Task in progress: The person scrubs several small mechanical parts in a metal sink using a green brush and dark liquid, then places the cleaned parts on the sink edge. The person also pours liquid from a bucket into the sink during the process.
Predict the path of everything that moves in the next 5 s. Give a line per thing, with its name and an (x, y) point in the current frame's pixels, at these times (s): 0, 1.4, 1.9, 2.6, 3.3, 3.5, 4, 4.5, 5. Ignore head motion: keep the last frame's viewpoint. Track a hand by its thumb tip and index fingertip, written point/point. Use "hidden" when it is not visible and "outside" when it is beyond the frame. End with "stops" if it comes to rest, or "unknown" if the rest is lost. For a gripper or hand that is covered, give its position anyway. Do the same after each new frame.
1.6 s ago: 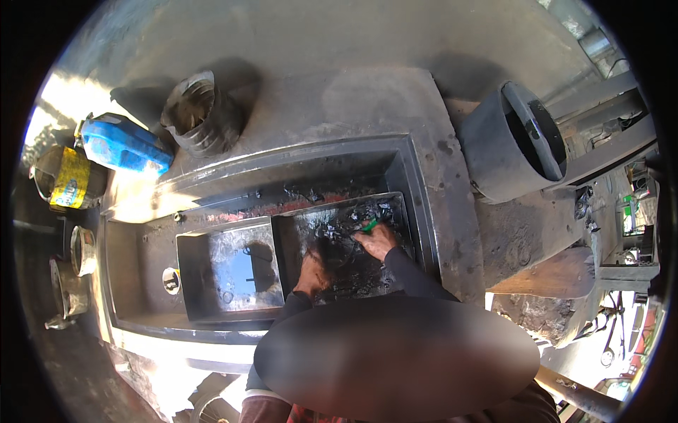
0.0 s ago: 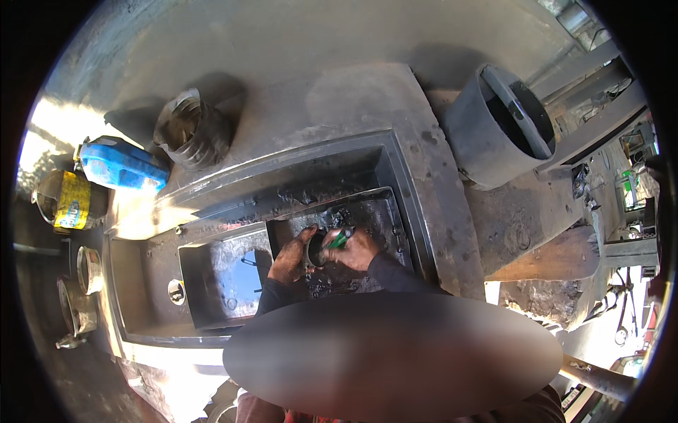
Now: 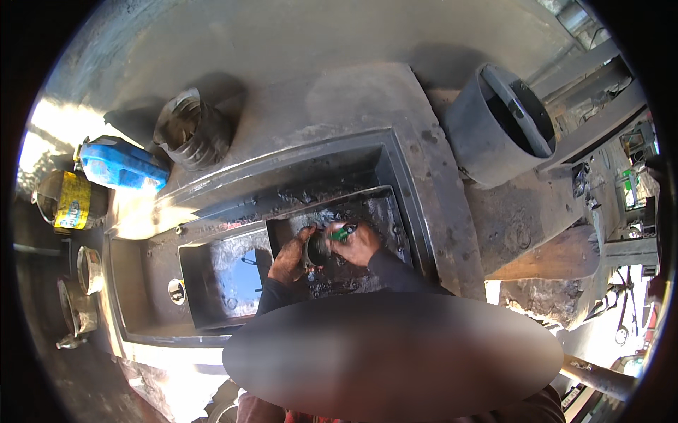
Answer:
green-handled brush: (340, 234) (363, 231) stops
small round metal end cap: (317, 249) (306, 254) (270, 241) (262, 171) (278, 129) stops
large cast metal housing: hidden hidden hidden hidden (589, 191) (589, 191) (585, 189) (585, 198) (582, 218)
left hand: (313, 228)/(321, 235) (290, 233)/(305, 233) (277, 234)/(269, 222) (279, 175)/(255, 154) (256, 174)/(246, 166) (293, 189)/(282, 183) (527, 191)/(523, 184) (532, 213)/(523, 208) (554, 235)/(555, 193)
right hand: (327, 244)/(327, 237) (340, 262)/(314, 242) (331, 272)/(323, 262) (354, 259)/(355, 248) (566, 223)/(558, 214) (573, 212)/(566, 206) (581, 197)/(586, 202) (584, 206)/(585, 209) (589, 207)/(591, 205)

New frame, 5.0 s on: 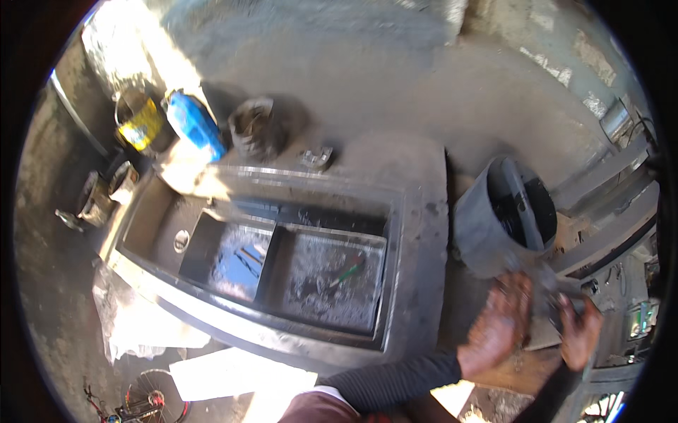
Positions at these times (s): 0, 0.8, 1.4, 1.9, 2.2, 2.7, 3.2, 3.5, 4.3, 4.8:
green-handled brush: (344, 277) (357, 276) (357, 265) (348, 251) (368, 264) (335, 263) (353, 272) (334, 260) (336, 254) (335, 250)
large cast metal housing: (547, 304) (267, 248) (294, 255) (302, 257) (301, 254) (301, 257) (292, 249) (294, 252) (308, 248) (301, 260)
left hand: (518, 322)/(525, 275) (276, 264)/(274, 242) (299, 269)/(294, 250) (304, 270)/(298, 253) (301, 273)/(294, 253) (300, 271)/(299, 255) (285, 262)/(283, 243) (292, 270)/(288, 249) (302, 281)/(311, 258) (285, 245)/(296, 246)
right hand: (562, 299)/(568, 299) (343, 273)/(354, 280) (342, 267)/(349, 272) (330, 248)/(331, 258) (355, 264)/(360, 268) (326, 257)/(328, 266) (348, 267)/(354, 267) (323, 264)/(332, 264) (330, 247)/(321, 257) (323, 250)/(319, 249)

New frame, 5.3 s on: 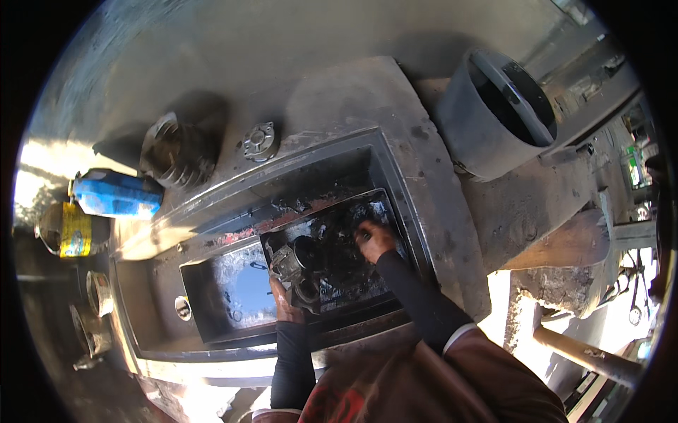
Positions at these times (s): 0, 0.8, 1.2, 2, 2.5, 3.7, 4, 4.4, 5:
green-handled brush: (364, 233) (348, 249) (344, 250) (352, 241) (337, 246) (331, 263) (334, 253) (366, 238) (370, 228)
large cast metal housing: (298, 270) (292, 265) (289, 265) (289, 263) (292, 264) (288, 270) (283, 266) (276, 267) (290, 268)
left hand: (272, 270)/(282, 258) (263, 261)/(270, 248) (260, 261)/(281, 250) (256, 254)/(273, 244) (261, 250)/(279, 241) (258, 255)/(277, 249) (262, 256)/(278, 250) (250, 261)/(262, 253) (275, 266)/(291, 261)
right hand: (355, 237)/(355, 232) (326, 254)/(332, 260) (326, 253)/(328, 251) (330, 247)/(335, 247) (329, 246)/(333, 246) (327, 256)/(327, 254) (325, 253)/(327, 244) (344, 246)/(347, 247) (348, 229)/(349, 229)

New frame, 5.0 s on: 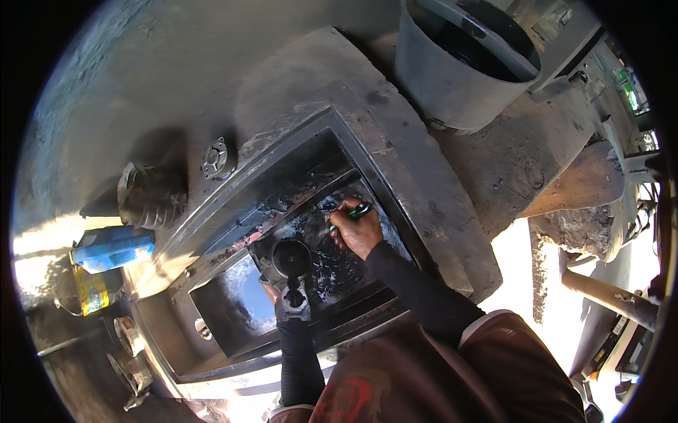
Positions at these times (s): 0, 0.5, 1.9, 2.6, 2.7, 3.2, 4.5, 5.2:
green-handled brush: (353, 215) (347, 218) (352, 218) (339, 216) (336, 215) (356, 218) hidden hidden
large cast metal housing: (286, 271) (288, 273) (317, 259) (316, 244) (321, 249) (307, 250) hidden (293, 249)
left hand: (271, 272)/(286, 263) (263, 269)/(277, 260) (286, 250)/(286, 247) (275, 257)/(284, 242) (285, 258)/(284, 244) (278, 249)/(292, 241) (322, 246)/(306, 228) (264, 255)/(280, 237)
right hand: (329, 221)/(331, 221) (331, 235)/(334, 233) (337, 229)/(344, 229) (331, 226)/(324, 230) (326, 221)/(322, 226) (335, 230)/(339, 225) (309, 217)/(307, 223) (321, 228)/(320, 227)

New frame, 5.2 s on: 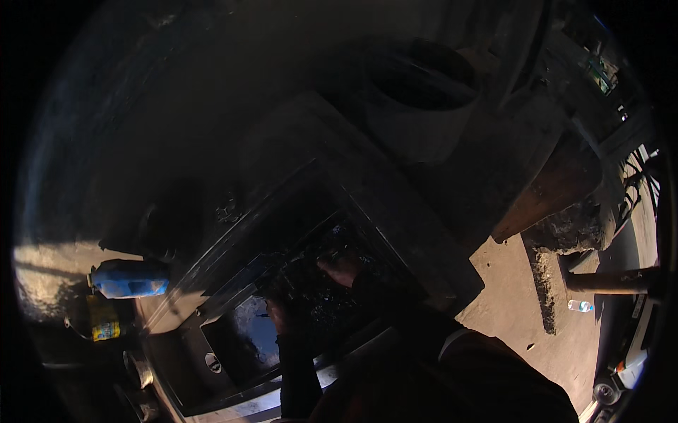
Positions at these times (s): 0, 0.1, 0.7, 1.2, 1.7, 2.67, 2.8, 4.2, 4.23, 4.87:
green-handled brush: hidden hidden hidden (334, 280) (324, 260) (336, 261) hidden hidden hidden hidden
large cast metal housing: (293, 281) (283, 284) (279, 287) (287, 286) (279, 287) (296, 290) (302, 287) hidden hidden hidden
left hand: (268, 286)/(282, 272) (263, 289)/(279, 274) (270, 286)/(278, 272) (271, 283)/(277, 267) (264, 289)/(269, 273) (278, 298)/(286, 287) (276, 292)/(287, 280) (242, 171)/(228, 161) (243, 172)/(222, 165) (274, 205)/(256, 195)
right hand: (317, 263)/(317, 263) (326, 267)/(328, 263) (332, 263)/(335, 259) (316, 284)/(317, 277) (311, 265)/(310, 264) (326, 266)/(327, 266) (329, 264)/(335, 257) (541, 100)/(547, 100) (540, 94)/(547, 95) (542, 92)/(553, 90)

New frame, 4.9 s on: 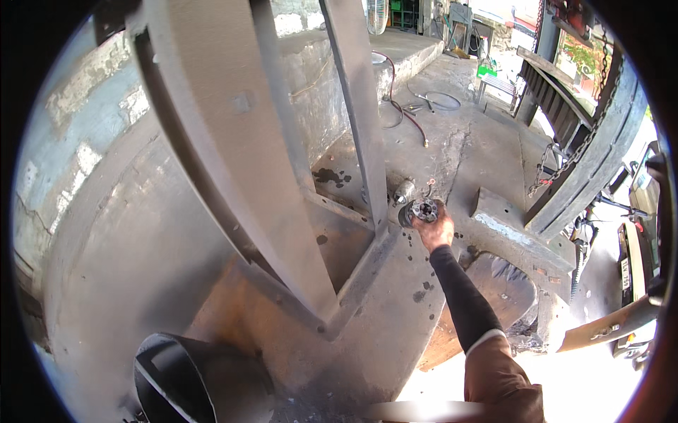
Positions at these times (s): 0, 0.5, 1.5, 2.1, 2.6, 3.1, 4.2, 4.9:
cylindrical motor body with cable: (421, 214) outside outside outside outside outside outside outside
right hand: (413, 220)/(434, 202) outside/(327, 422) outside outside outside outside outside outside

